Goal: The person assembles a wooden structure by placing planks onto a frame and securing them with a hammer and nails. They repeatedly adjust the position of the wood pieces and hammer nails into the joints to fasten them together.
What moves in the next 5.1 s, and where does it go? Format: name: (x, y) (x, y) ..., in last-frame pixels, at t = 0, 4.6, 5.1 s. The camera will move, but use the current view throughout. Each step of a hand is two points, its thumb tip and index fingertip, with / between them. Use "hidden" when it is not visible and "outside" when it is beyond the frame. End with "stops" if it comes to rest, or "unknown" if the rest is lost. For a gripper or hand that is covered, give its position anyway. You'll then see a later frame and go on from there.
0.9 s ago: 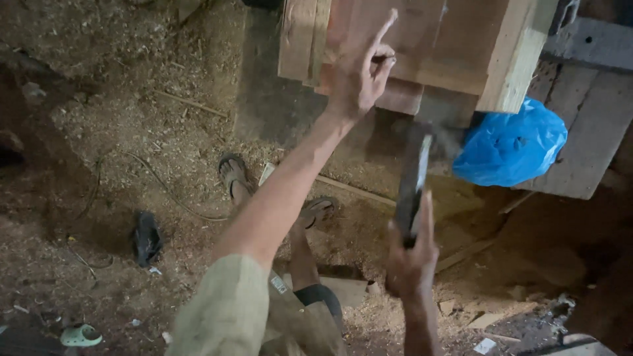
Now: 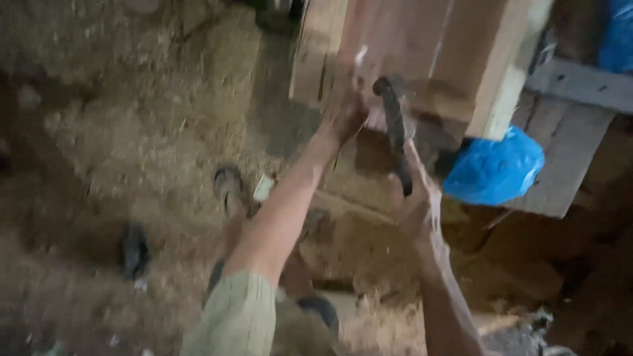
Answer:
claw hammer with dark handle: (395, 129) (535, 171) (535, 171)
left hand: (365, 79)/(376, 55) (231, 257)/(221, 274) outside
right hand: (393, 177)/(410, 142) (342, 323)/(339, 321) (154, 213)/(173, 212)

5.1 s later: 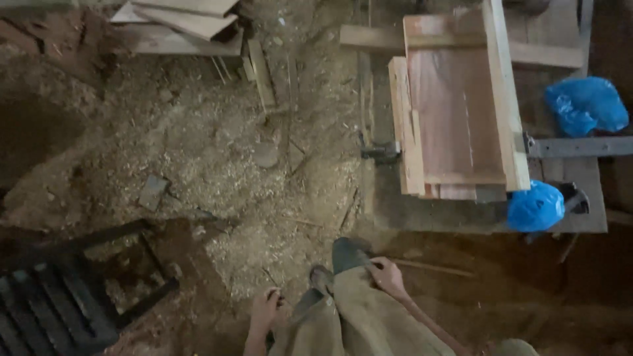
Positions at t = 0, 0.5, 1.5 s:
left hand: (276, 291)/(283, 293) (288, 204)/(281, 174) outside
right hand: (367, 262)/(368, 264) (285, 171)/(286, 176) (345, 85)/(343, 98)

